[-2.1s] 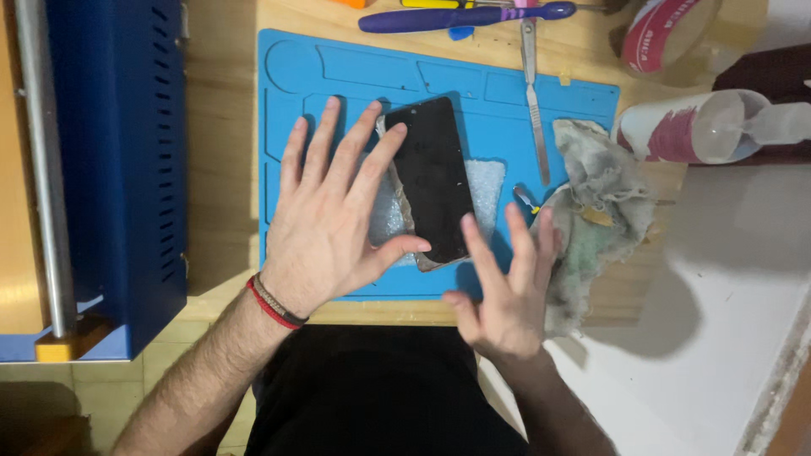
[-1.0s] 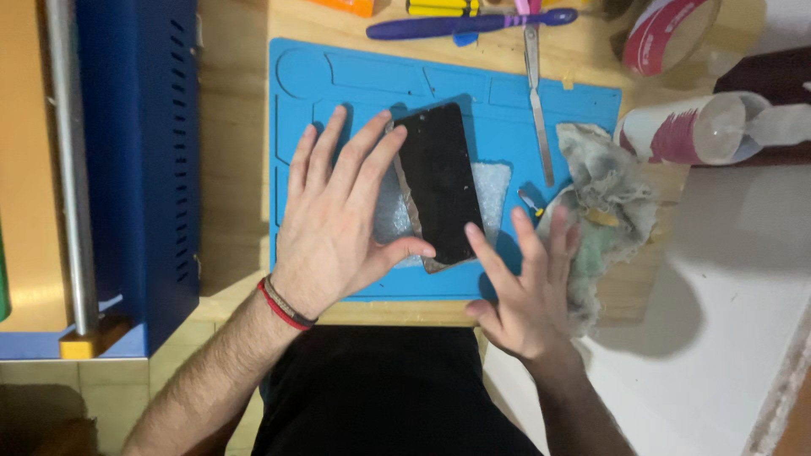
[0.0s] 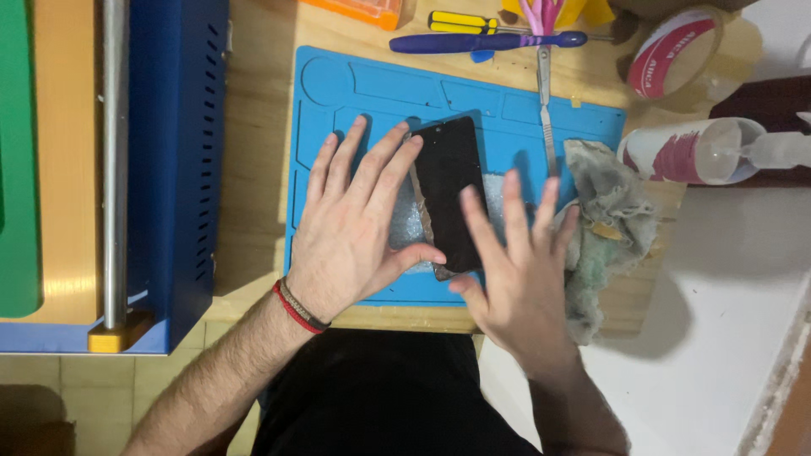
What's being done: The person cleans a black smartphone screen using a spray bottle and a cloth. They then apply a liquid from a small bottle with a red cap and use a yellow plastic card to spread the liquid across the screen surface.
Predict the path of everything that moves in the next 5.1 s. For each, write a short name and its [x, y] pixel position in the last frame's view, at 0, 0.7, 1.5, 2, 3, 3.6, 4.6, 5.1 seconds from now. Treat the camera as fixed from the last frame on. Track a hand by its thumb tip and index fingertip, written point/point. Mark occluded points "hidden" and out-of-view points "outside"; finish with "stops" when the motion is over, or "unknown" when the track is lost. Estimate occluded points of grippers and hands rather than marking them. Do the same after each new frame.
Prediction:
left hand: [455, 265]/[415, 139] [445, 240]/[408, 135] [455, 263]/[408, 137] [457, 260]/[410, 134] [454, 262]/[414, 135] [457, 265]/[415, 138] [458, 262]/[417, 137] [457, 284]/[426, 144]
right hand: [445, 284]/[466, 195] [405, 227]/[431, 132] [493, 238]/[513, 230] [474, 323]/[490, 254] [444, 333]/[453, 259] [451, 347]/[448, 280] [440, 331]/[449, 260] [435, 318]/[441, 227]

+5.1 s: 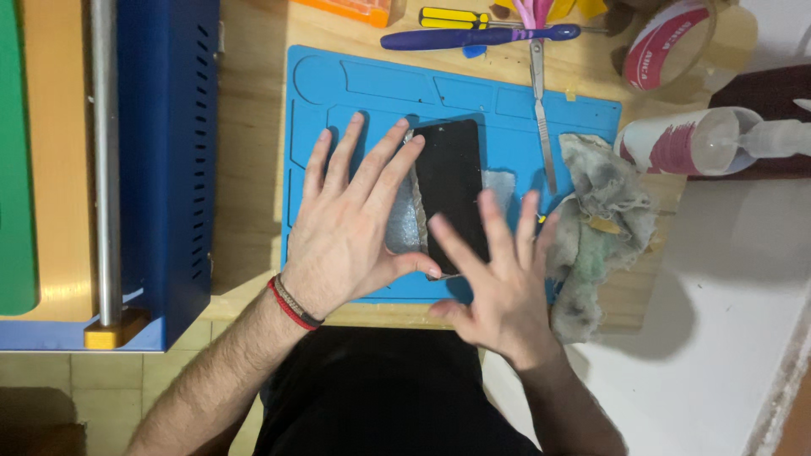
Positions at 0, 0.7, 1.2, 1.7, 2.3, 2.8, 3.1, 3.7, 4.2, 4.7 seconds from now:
stained gray cloth: [601, 225] [601, 225] [601, 225] [601, 225] [601, 225] [601, 225] [614, 224] [710, 308] [595, 311] [526, 286]
left hand: [451, 279]/[418, 140] [449, 278]/[416, 140] [452, 277]/[414, 137] [453, 277]/[413, 138] [453, 279]/[414, 138] [454, 277]/[415, 138] [447, 256]/[402, 143] [409, 227]/[386, 201] [511, 362]/[526, 329] [465, 333]/[469, 323]
right hand: [431, 314]/[436, 224] [439, 277]/[448, 189] [454, 315]/[448, 234] [477, 293]/[503, 210] [469, 319]/[487, 249] [545, 280]/[585, 239] [576, 246]/[590, 235] [745, 325]/[782, 390] [498, 380]/[492, 352] [467, 329]/[487, 339]

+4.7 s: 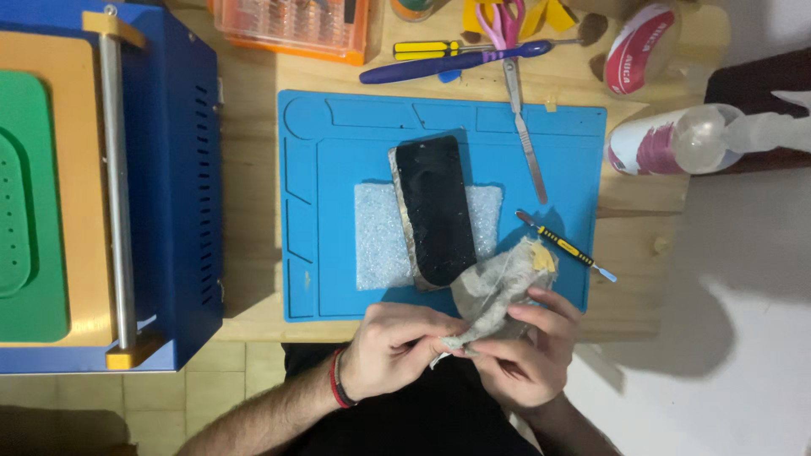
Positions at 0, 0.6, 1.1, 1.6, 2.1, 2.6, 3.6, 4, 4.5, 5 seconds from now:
black smartphone screen: [435, 212] [435, 212] [435, 212] [435, 212] [435, 212] [436, 217] [449, 178] [460, 199] [517, 259] [494, 252]
stained gray cloth: [499, 296] [474, 299] [508, 329] [609, 215] [632, 205] stops
left hand: [452, 344]/[458, 335] [438, 356]/[454, 337] [461, 379]/[436, 348] [449, 363]/[433, 357] [446, 316]/[422, 275] [452, 312]/[403, 206] [443, 236]/[378, 133] [440, 286]/[444, 207] [488, 342]/[474, 249] [472, 327]/[458, 243]
right hand: [462, 341]/[482, 350] [471, 353]/[469, 323] [536, 367]/[552, 344] [704, 262]/[736, 271] [557, 262]/[602, 197] [618, 253]/[553, 167] [531, 256]/[524, 255] [502, 256]/[498, 254] [531, 269]/[536, 267] [527, 270]/[519, 267]

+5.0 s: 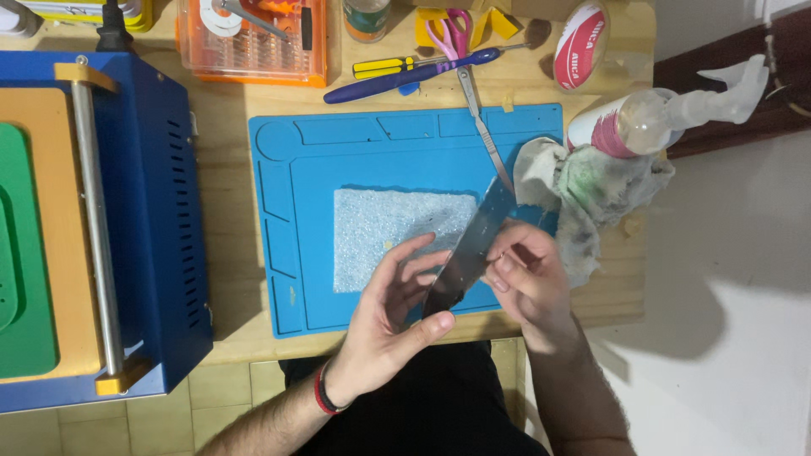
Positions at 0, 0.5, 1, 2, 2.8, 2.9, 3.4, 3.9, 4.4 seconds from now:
black smartphone screen: [470, 248] [458, 239] [467, 244] [478, 265] [469, 260] [465, 263] [448, 206] [417, 225] [421, 235]
left hand: [449, 319]/[430, 241] [439, 309]/[425, 237] [448, 318]/[426, 241] [458, 334]/[443, 255] [440, 325]/[432, 246] [436, 322]/[425, 242] [432, 289]/[382, 193] [386, 269]/[401, 196] [405, 295]/[395, 200]
right hand: [500, 261]/[493, 258] [482, 271]/[478, 254] [482, 265]/[490, 279] [496, 252]/[501, 257] [485, 240]/[491, 242] [487, 240]/[492, 241] [544, 224]/[545, 222] [558, 225]/[560, 227] [460, 224]/[464, 191]

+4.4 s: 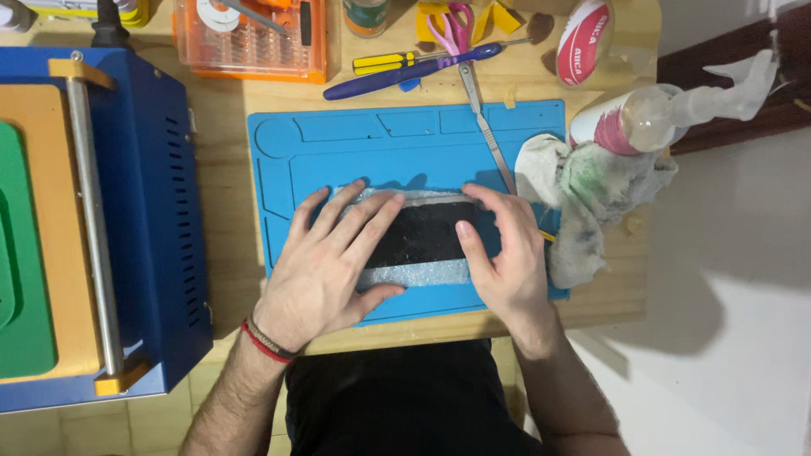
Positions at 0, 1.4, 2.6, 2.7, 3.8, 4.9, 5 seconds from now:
black smartphone screen: [423, 233] [399, 253] [424, 235] [424, 231] [417, 222] [425, 234] [425, 234]
left hand: [407, 294]/[398, 199] [407, 302]/[380, 199] [412, 289]/[402, 190] [406, 282]/[405, 189] [410, 266]/[398, 184] [502, 25]/[487, 38] [486, 23]/[484, 21]
right hand: [463, 222]/[467, 189] [399, 185]/[397, 189] [425, 287]/[416, 292] [418, 295]/[422, 299] [397, 256]/[390, 262] [467, 303]/[459, 299] [472, 301]/[463, 297]

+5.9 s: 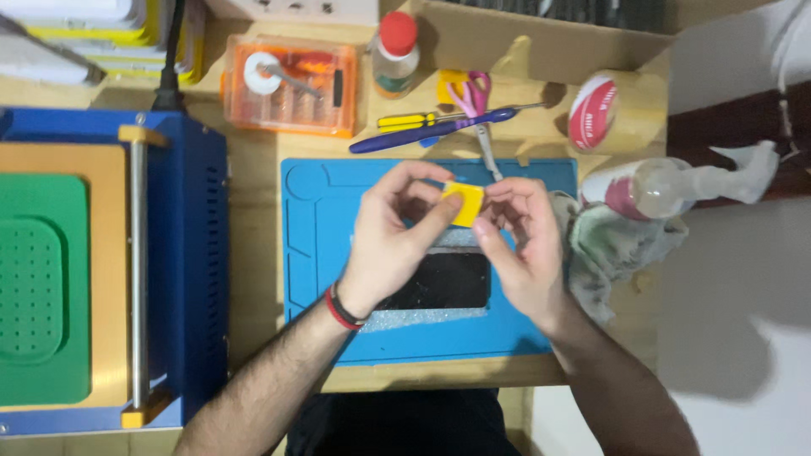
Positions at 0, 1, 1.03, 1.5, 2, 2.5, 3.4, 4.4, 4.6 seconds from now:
black smartphone screen: [428, 281] [428, 281] [428, 281] [428, 281] [428, 281] [428, 281] [412, 284] [413, 282] [424, 263]
small yellow plastic card: [463, 204] [468, 220] [467, 222] [484, 214] [490, 199] [505, 222] [535, 303] [489, 321] [492, 313]
white foam pad: [423, 279] [423, 279] [423, 279] [423, 279] [423, 279] [423, 279] [415, 278] [413, 278] [422, 262]
left hand: [459, 202]/[452, 178] [464, 211]/[474, 183] [465, 209]/[472, 184] [469, 210]/[471, 198] [464, 207]/[456, 187] [429, 333]/[430, 285] [404, 327]/[381, 247] [379, 347]/[358, 253] [388, 352]/[371, 256]
right hand: [479, 221]/[490, 193] [490, 202]/[487, 191] [487, 201]/[483, 190] [515, 202]/[517, 203] [477, 206]/[491, 200] [487, 223]/[518, 208] [512, 305]/[521, 300] [471, 315]/[478, 319] [469, 308]/[478, 306]

